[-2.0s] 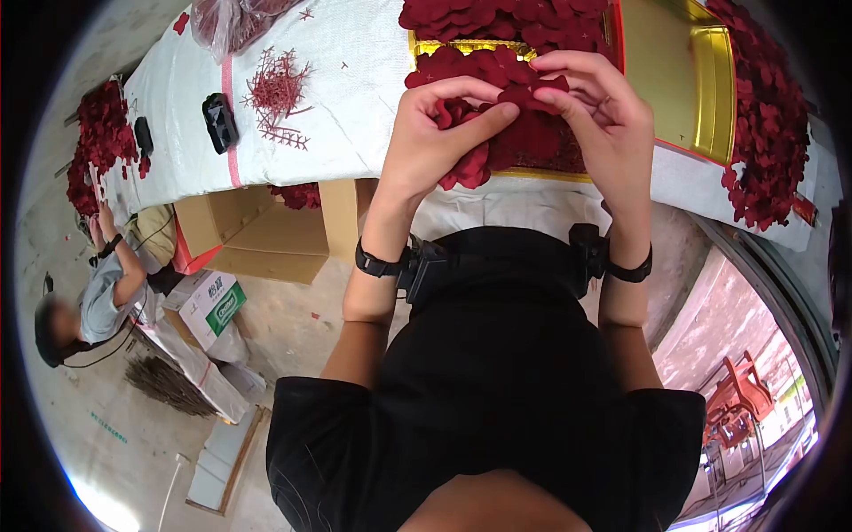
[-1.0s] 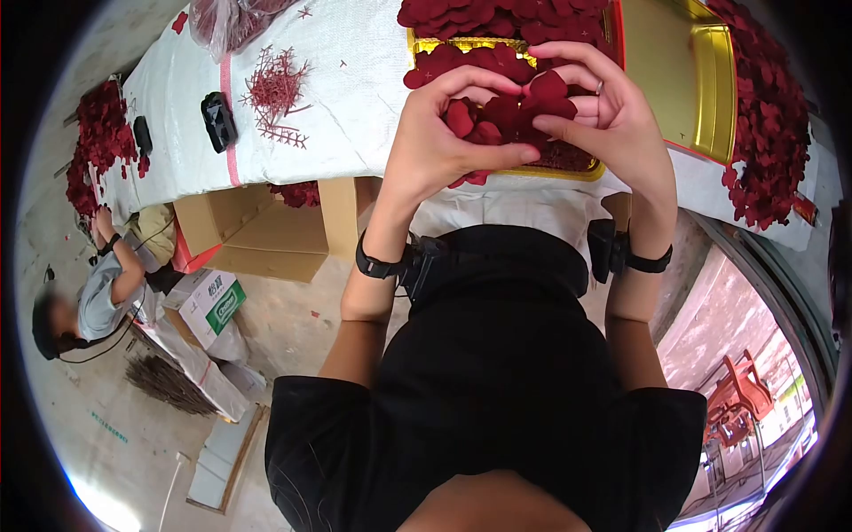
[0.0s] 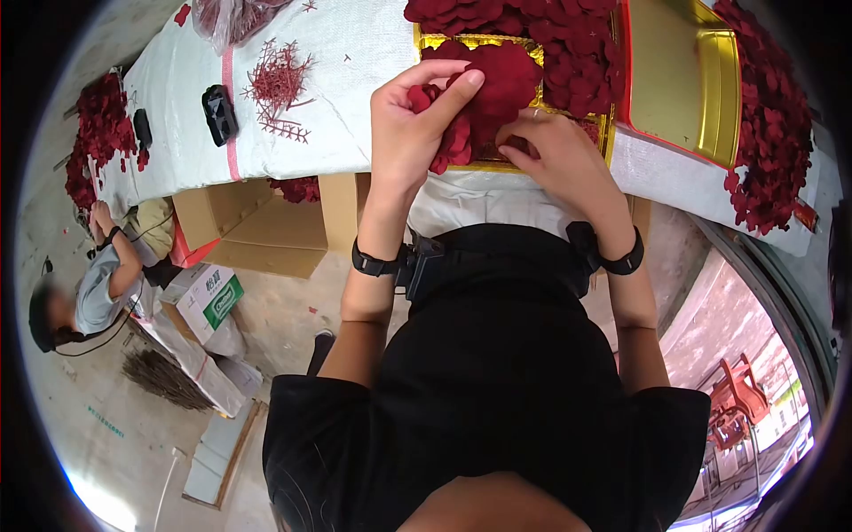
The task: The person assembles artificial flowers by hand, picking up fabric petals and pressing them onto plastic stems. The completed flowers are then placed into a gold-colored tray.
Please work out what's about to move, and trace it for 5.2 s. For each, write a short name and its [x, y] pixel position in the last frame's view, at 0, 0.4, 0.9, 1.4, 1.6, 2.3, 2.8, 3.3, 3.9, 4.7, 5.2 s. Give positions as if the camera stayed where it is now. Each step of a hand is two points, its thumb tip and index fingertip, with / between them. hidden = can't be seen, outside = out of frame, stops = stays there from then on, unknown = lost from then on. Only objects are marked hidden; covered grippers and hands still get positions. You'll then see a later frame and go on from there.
bunch of red fabric petals: [447, 136] [454, 129] [460, 134] [461, 134] [463, 136] [477, 156] [473, 153] [480, 154] [477, 160] [442, 129] [442, 126]
red fabric flower: [503, 77] [513, 76] [524, 75] [525, 78] [525, 81] [533, 77] [527, 80] [529, 92] [530, 113] [463, 81] [462, 77]
left hand: [473, 78]/[470, 70] [490, 78]/[486, 62] [498, 85]/[497, 71] [501, 92]/[503, 77] [502, 95]/[505, 80] [493, 85]/[504, 73] [511, 98]/[505, 88] [516, 104]/[507, 93] [502, 117]/[497, 107] [454, 82]/[455, 70] [462, 85]/[452, 77]
right hand: [510, 148]/[509, 141] [557, 117]/[563, 95] [539, 111]/[540, 85] [538, 116]/[542, 91] [538, 113]/[541, 90] [565, 111]/[554, 88] [558, 109]/[548, 86] [546, 104]/[546, 77] [529, 112]/[571, 105] [518, 128]/[518, 118] [514, 145]/[512, 139]

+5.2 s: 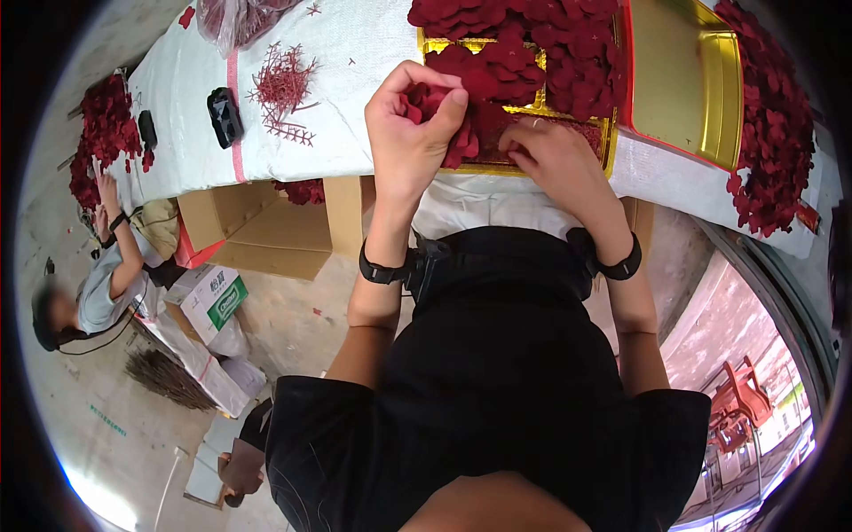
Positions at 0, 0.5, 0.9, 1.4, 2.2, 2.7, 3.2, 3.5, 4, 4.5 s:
bunch of red fabric petals: [446, 130] [463, 132] [466, 132] [471, 132] [472, 132] [471, 132] [461, 150] [447, 165] [437, 227] [420, 186]
red fabric flower: [466, 82] [514, 83] [518, 85] [522, 85] [533, 92] [541, 102] [535, 113] [519, 140] [542, 177] [543, 175]
left hand: [466, 91]/[456, 83] [504, 102]/[483, 52] [515, 108]/[488, 47] [519, 111]/[493, 53] [523, 117]/[498, 57] [518, 121]/[489, 59] [504, 130]/[471, 84] [493, 144]/[450, 128] [499, 172]/[435, 208] [488, 165]/[446, 161]
right hand: [518, 149]/[515, 143] [551, 124]/[573, 115] [542, 122]/[563, 112] [542, 121]/[564, 112] [551, 129]/[572, 73] [551, 130]/[592, 102] [545, 123]/[589, 110] [531, 143]/[575, 135] [564, 147]/[585, 165] [546, 152]/[597, 171]

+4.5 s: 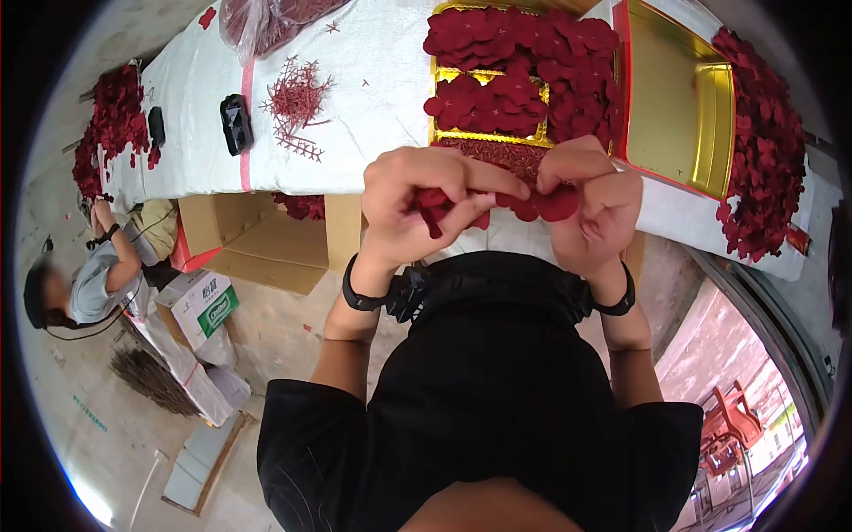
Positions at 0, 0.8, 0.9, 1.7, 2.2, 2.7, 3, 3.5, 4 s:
bunch of red fabric petals: [434, 207] [414, 150] [425, 153] [449, 233] [468, 214] [459, 153] [470, 151] [484, 150] [482, 153]
red fabric flower: [543, 203] [496, 106] hidden hidden hidden hidden hidden hidden hidden
red fabric flower: hidden hidden hidden [526, 283] [501, 180] [540, 175] [540, 162] [557, 165] [547, 148]
left hand: [496, 192]/[460, 186] [399, 102]/[402, 98] [411, 104]/[411, 98] [459, 187]/[447, 173] [477, 166]/[456, 153] [460, 86]/[463, 95] [511, 118]/[500, 137] [533, 146]/[534, 134] [532, 141]/[521, 129]
right hand: [547, 183]/[592, 201] [508, 105]/[519, 75] [490, 129]/[496, 106] [538, 287]/[556, 271] [516, 198]/[517, 179] [557, 181]/[571, 169] [558, 161]/[572, 145] [576, 160]/[587, 151] [571, 149]/[576, 137]

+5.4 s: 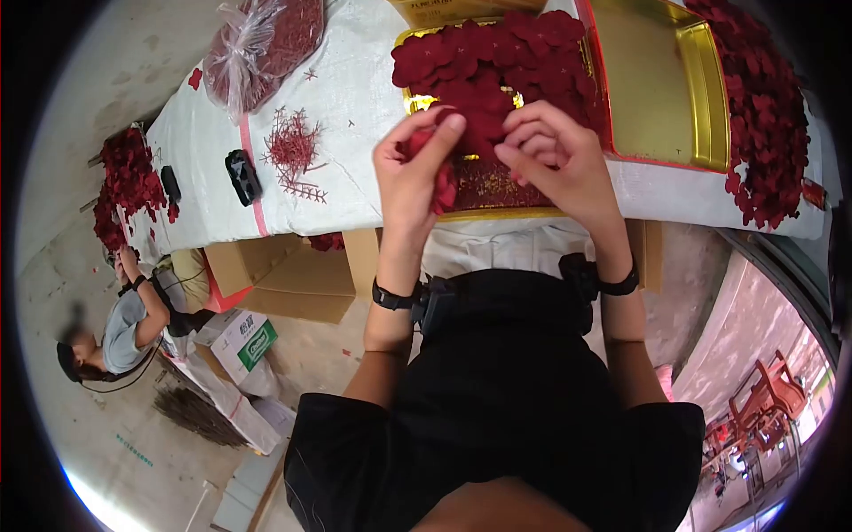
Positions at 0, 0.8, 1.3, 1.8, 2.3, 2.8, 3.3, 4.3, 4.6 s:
bunch of red fabric petals: [434, 166] [412, 167] [427, 158] [433, 163] [443, 173] [445, 185] [428, 185] [434, 182] [437, 182]
red fabric flower: [477, 122] [459, 114] [471, 112] [478, 122] [489, 124] [502, 140] [474, 157] [472, 131] [475, 135]
left hand: [457, 123]/[450, 113] [429, 121]/[427, 113] [459, 119]/[446, 104] [466, 126]/[457, 115] [479, 143]/[476, 128] [480, 152]/[483, 148] [456, 156]/[450, 144] [449, 133]/[446, 124] [465, 142]/[466, 136]
right hand: [503, 157]/[510, 136] [484, 206]/[481, 193] [506, 156]/[505, 136] [506, 137]/[505, 111] [491, 145]/[502, 123] [500, 154]/[544, 138] [490, 135]/[506, 118] [501, 190]/[499, 184] [513, 177]/[505, 172]

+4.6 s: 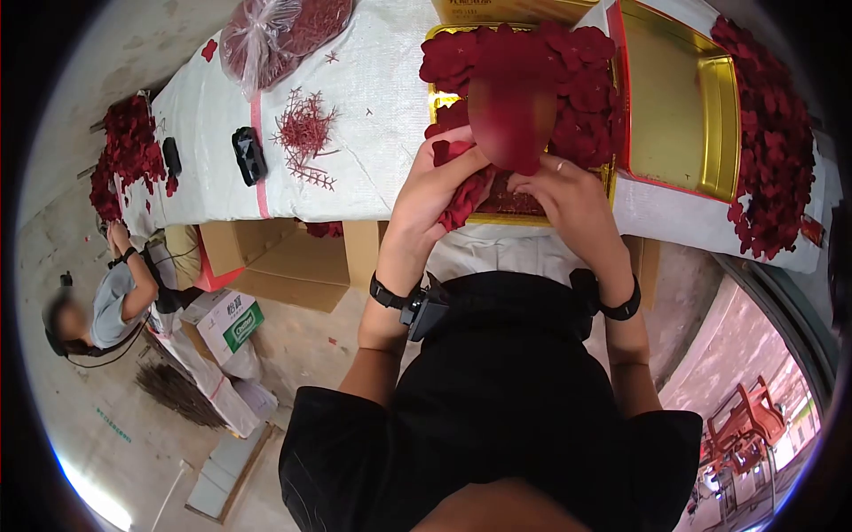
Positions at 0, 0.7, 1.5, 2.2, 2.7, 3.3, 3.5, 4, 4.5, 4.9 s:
bunch of red fabric petals: [462, 184] [481, 186] [479, 205] [462, 223] [441, 270] [371, 185] [392, 182] [438, 176] [448, 172] [448, 175]
red fabric flower: [506, 141] [520, 126] [526, 163] [507, 192] [529, 260] [468, 130] [467, 125] [477, 123] hidden hidden
red fabric flower: hidden hidden hidden hidden hidden hidden hidden hidden [477, 159] [503, 148]
left hand: [496, 147]/[496, 141] [510, 137]/[505, 129] [508, 174]/[515, 159] [489, 193]/[495, 176] [508, 246]/[516, 231] [371, 138]/[381, 133] [384, 134]/[405, 137] [410, 116]/[433, 133] [433, 111]/[453, 138] [494, 157]/[501, 143]
right hand: [534, 186]/[526, 181] [542, 164]/[547, 147] [529, 172]/[542, 137] [518, 188]/[518, 176] [543, 216]/[540, 226] [473, 135]/[467, 114] [465, 127]/[470, 108] [463, 180]/[468, 163] [518, 160]/[516, 142] [531, 151]/[527, 136]

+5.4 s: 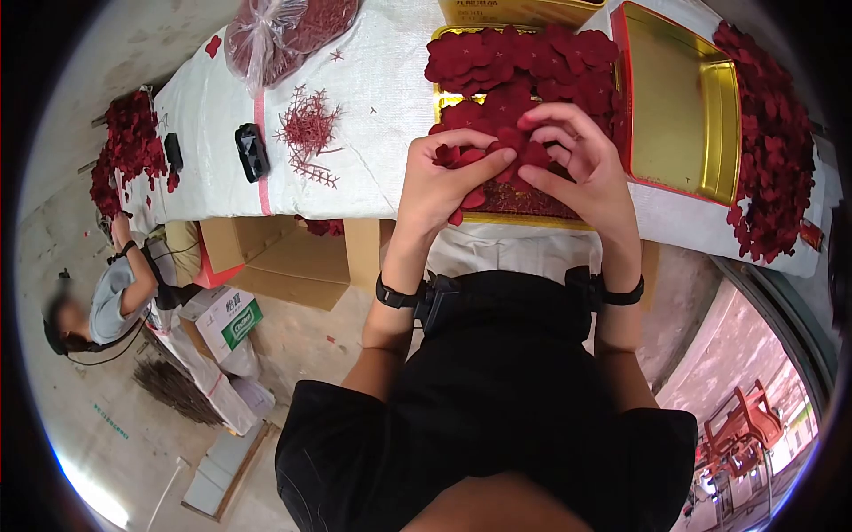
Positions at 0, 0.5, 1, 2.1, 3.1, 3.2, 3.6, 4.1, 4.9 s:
red fabric flower: [516, 152] [524, 152] [525, 166] [527, 165] [522, 174] [524, 169] [512, 149] [507, 131] [510, 135]
red fabric petal piece: hidden [582, 121] [537, 164] [541, 152] [572, 171] [574, 172] [573, 180] hidden hidden
left hand: [507, 158]/[500, 146] [506, 166]/[503, 151] [506, 164]/[512, 145] [512, 178]/[515, 160] [516, 182]/[507, 168] [513, 169]/[508, 164] [499, 150]/[503, 147] [491, 139]/[486, 138] [499, 145]/[493, 136]
right hand: [529, 151]/[531, 124] [599, 121]/[590, 105] [548, 188]/[544, 173] [542, 160]/[533, 145] [564, 197]/[546, 191] [563, 195]/[545, 188] [558, 196]/[544, 188] [538, 208]/[543, 202] [539, 209]/[537, 201]

